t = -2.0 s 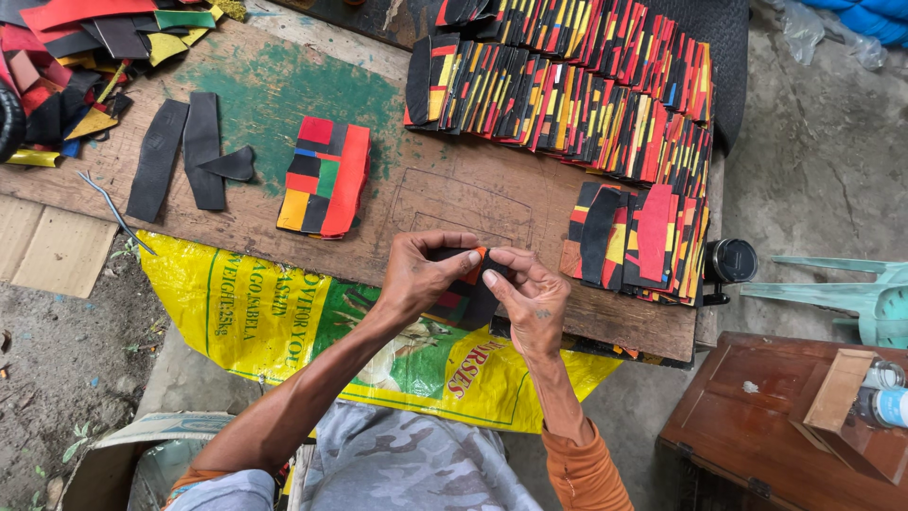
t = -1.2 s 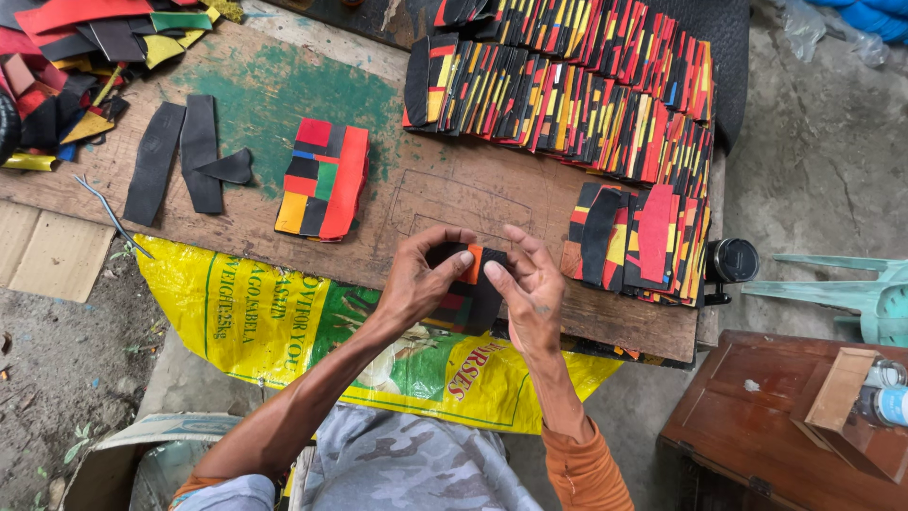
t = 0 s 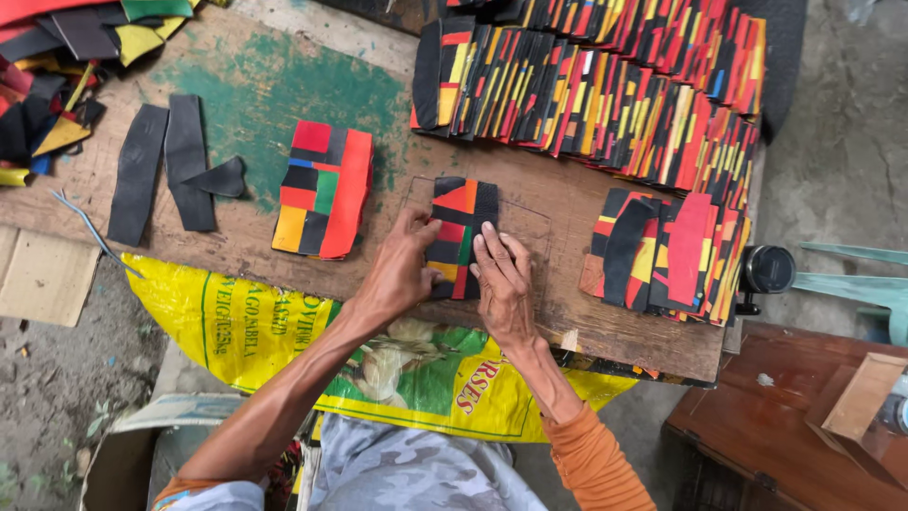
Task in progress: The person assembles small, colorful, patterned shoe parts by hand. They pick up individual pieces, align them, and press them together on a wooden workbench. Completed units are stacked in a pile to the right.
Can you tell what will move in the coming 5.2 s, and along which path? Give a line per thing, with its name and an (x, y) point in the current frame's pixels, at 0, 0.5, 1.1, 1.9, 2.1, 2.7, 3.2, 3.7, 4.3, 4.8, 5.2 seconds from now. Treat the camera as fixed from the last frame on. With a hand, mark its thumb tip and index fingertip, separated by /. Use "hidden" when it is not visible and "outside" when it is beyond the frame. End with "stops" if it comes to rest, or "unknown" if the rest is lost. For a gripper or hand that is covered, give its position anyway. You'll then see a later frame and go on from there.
small black triangular leather scrap: (221, 179) (215, 176) (341, 195) (448, 214) (455, 236) hidden hidden hidden hidden hidden (392, 244)
left hand: (435, 272)/(436, 221) (294, 184)/(306, 168) (347, 200)/(335, 189) (456, 224)/(445, 225) (463, 240)/(447, 245) (461, 252)/(444, 259) (457, 250)/(441, 257) (454, 244)/(439, 253) (446, 264)/(429, 270) (456, 280)/(439, 289) (401, 253)/(380, 266)
right hand: (476, 270)/(475, 238) (480, 267)/(475, 236) (471, 226)/(477, 193) (484, 258)/(483, 238) (481, 261)/(480, 243) (483, 261)/(482, 242) (483, 263)/(481, 243) (482, 260)/(481, 242) (481, 261)/(481, 244) (481, 260)/(480, 245) (451, 320)/(458, 269)

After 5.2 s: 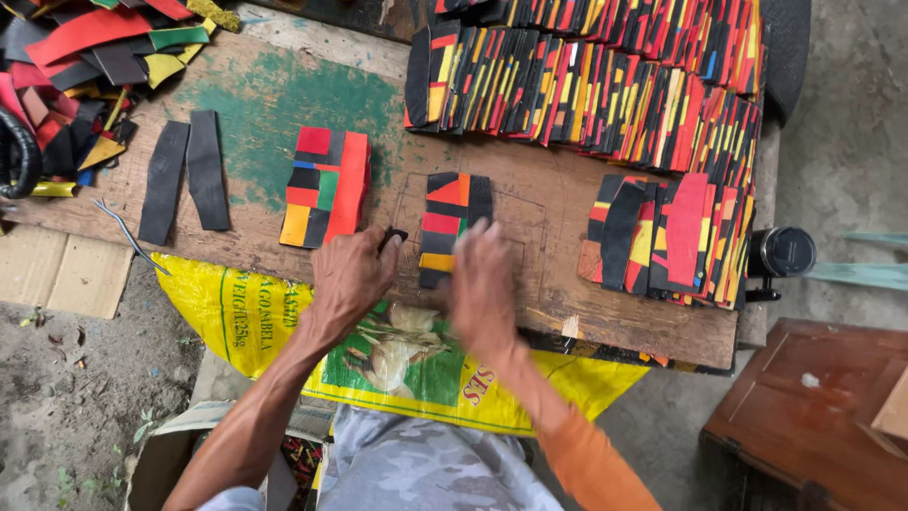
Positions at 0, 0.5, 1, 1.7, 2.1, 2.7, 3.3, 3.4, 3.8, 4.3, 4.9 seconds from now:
patchwork panel with black edge and orange triangle: (453, 231) (452, 232) (455, 234) (316, 193) (352, 202) (261, 186) stops
small black triangular leather scrap: (393, 236) (440, 193) (442, 184) (295, 167) (335, 178) (234, 155) (226, 155) (239, 163) (462, 237) (458, 230) (458, 230)
patchwork panel stack with red edge: (325, 190) (325, 190) (325, 190) (325, 190) (364, 203) (346, 195) stops
long black leather strip: (163, 182) (163, 182) (163, 182) (163, 182) (163, 182) (108, 171) (123, 163) stops
long black leather strip: (207, 170) (207, 170) (207, 170) (207, 170) (207, 170) (151, 166) (164, 158) stops
patchwork panel with brown, red and blue tip: (593, 231) (593, 231) (593, 231) (593, 231) (593, 231) (593, 231) (593, 231) (593, 231) (593, 231) (593, 231) (628, 214)
curved black leather strip: (620, 236) (620, 236) (620, 236) (620, 236) (620, 236) (620, 236) (620, 236) (620, 236) (620, 236) (620, 236) (638, 208)
left hand: (398, 242)/(379, 257) (452, 204)/(436, 214) (445, 210)/(433, 217) (309, 175)/(290, 192) (333, 178)/(316, 196) (234, 159)/(220, 187) (233, 164)/(219, 175) (252, 176)/(238, 180) (460, 244)/(451, 237) (612, 278)/(640, 248) (612, 235)/(632, 221)
right hand: (451, 308)/(455, 258) (465, 268)/(464, 239) (465, 269)/(476, 228) (491, 256)/(493, 236) (487, 257)/(489, 237) (437, 251)/(444, 220) (388, 254)/(399, 216) (415, 265)/(421, 242) (639, 290)/(650, 275) (660, 295)/(679, 261) (641, 288)/(673, 242)

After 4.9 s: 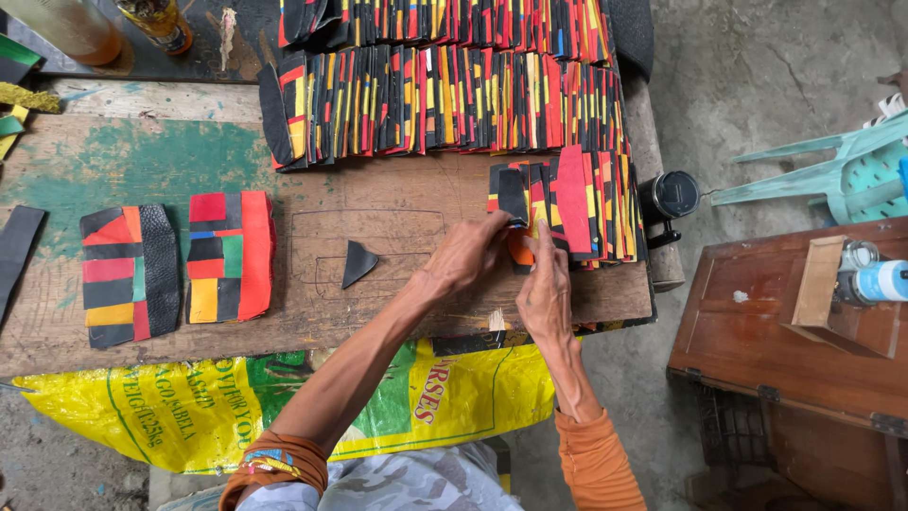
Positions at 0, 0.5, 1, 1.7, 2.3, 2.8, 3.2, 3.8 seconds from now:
patchwork panel with brown, red and blue tip: (508, 206) (415, 283) (420, 290) (368, 355) (319, 247) (329, 227) (330, 234) (336, 236)
curved black leather strip: (512, 199) (428, 288) (449, 277) (443, 331) (407, 273) (391, 267) (387, 272) (382, 274)
left hand: (495, 230)/(508, 211) (414, 340)/(435, 318) (402, 347)/(409, 326) (359, 365)/(347, 331) (326, 310)/(321, 289) (331, 306)/(329, 262) (338, 318)/(332, 256) (341, 319)/(336, 258)
right hand: (537, 271)/(546, 221) (478, 304)/(478, 286) (442, 325)/(444, 303) (432, 385)/(432, 353) (402, 314)/(399, 272) (380, 304)/(373, 268) (372, 310)/(364, 268) (373, 308)/(360, 271)

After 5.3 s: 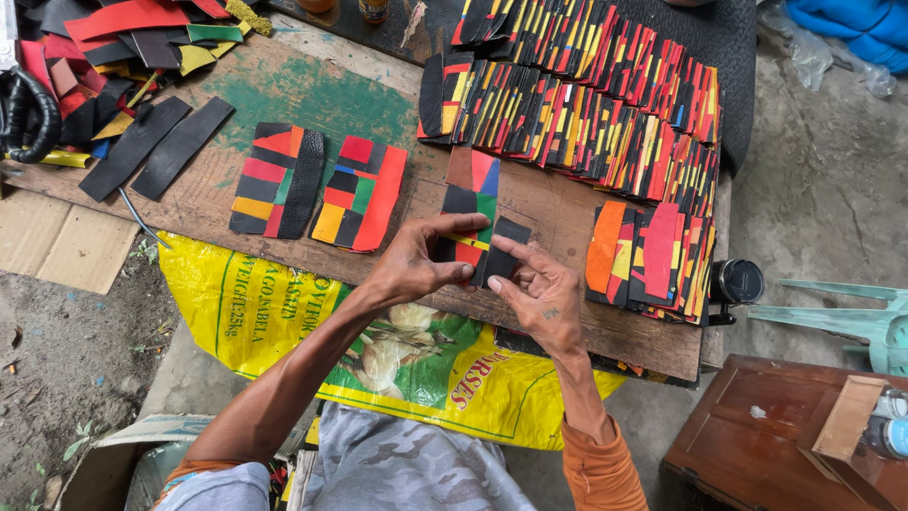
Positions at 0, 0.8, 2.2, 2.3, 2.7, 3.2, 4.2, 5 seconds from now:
patchwork panel with brown, red and blue tip: (468, 216) (465, 216) (469, 223) (468, 223) (469, 226) (472, 233) (466, 255) (467, 256)
curved black leather strip: (504, 251) (501, 258) (503, 267) (503, 266) (501, 269) (506, 262) (497, 275) (501, 272)
left hand: (472, 271)/(486, 221) (471, 276)/(483, 222) (477, 277)/(484, 234) (477, 277)/(485, 236) (476, 280)/(484, 239) (479, 286)/(482, 249) stops
right hand: (492, 284)/(498, 238) (488, 288)/(499, 238) (492, 288)/(502, 247) (493, 288)/(502, 249) (490, 292)/(500, 251) (496, 285)/(508, 255) (490, 296)/(501, 264) (492, 292)/(506, 258)

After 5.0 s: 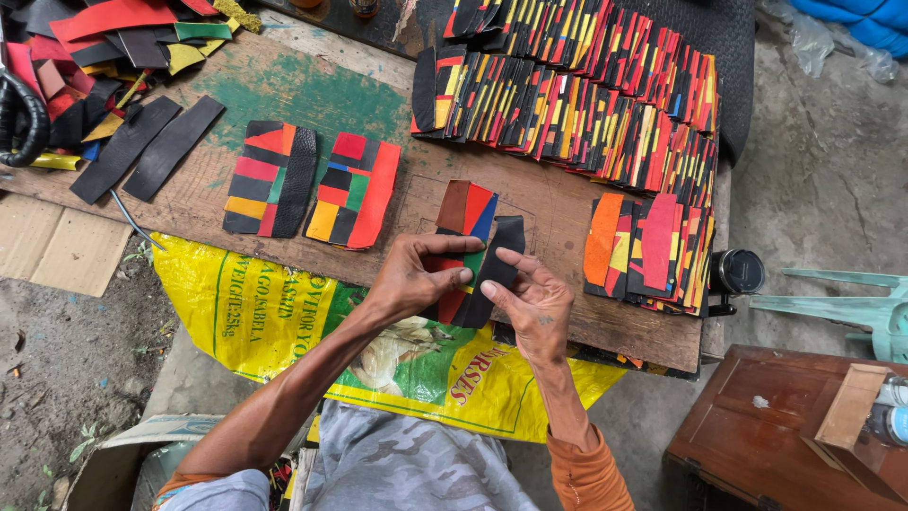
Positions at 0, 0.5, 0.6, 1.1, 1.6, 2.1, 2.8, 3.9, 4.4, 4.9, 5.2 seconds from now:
patchwork panel with brown, red and blue tip: (461, 251) (462, 255) (462, 254) (460, 257) (460, 257) (460, 258) (453, 274) stops
curved black leather strip: (495, 267) (498, 270) (497, 268) (495, 272) (494, 271) (494, 272) (490, 286) stops
right hand: (487, 288)/(500, 252) (492, 284)/(503, 254) (492, 285)/(503, 256) (492, 284)/(503, 257) (490, 283)/(500, 256) (487, 289)/(496, 259) (497, 283)/(505, 251) (492, 280)/(503, 253) (489, 283)/(499, 254) (484, 286)/(511, 239) (493, 282)/(522, 232)

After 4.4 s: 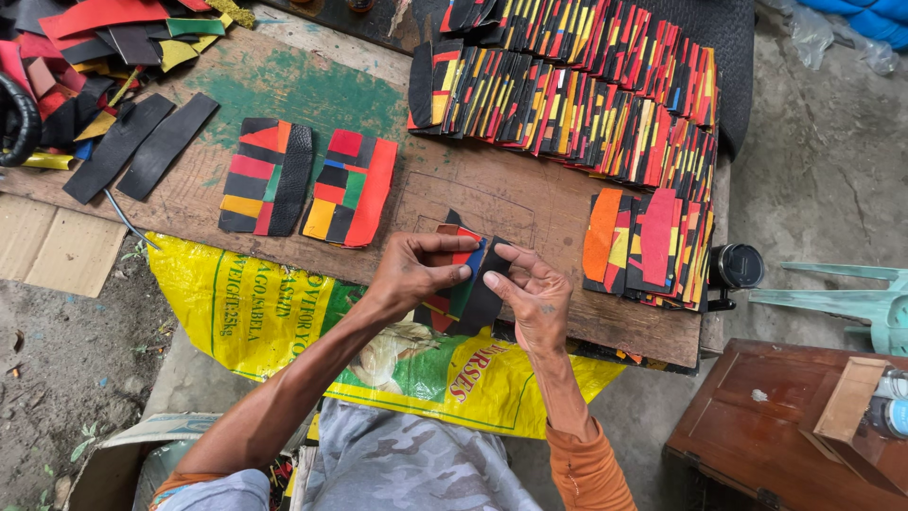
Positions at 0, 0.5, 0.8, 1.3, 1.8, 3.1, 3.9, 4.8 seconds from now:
patchwork panel with brown, red and blue tip: (453, 275) (452, 274) (451, 273) (455, 275) (456, 275) (448, 278) (448, 218) (469, 225)
curved black leather strip: (487, 284) (487, 277) (485, 280) (489, 282) (489, 283) (499, 246) (521, 249) (513, 249)
left hand: (469, 274)/(475, 245) (469, 279)/(470, 252) (469, 281)/(469, 255) (472, 281)/(473, 253) (473, 277)/(474, 246) (485, 256)/(480, 259) (461, 260)/(462, 222) (478, 270)/(487, 226)
right hand: (489, 280)/(499, 250) (483, 283)/(511, 235) (493, 279)/(522, 228) (493, 277)/(500, 254) (496, 275)/(502, 250) (505, 263)/(510, 245) (515, 265)/(522, 234) (503, 274)/(509, 236)

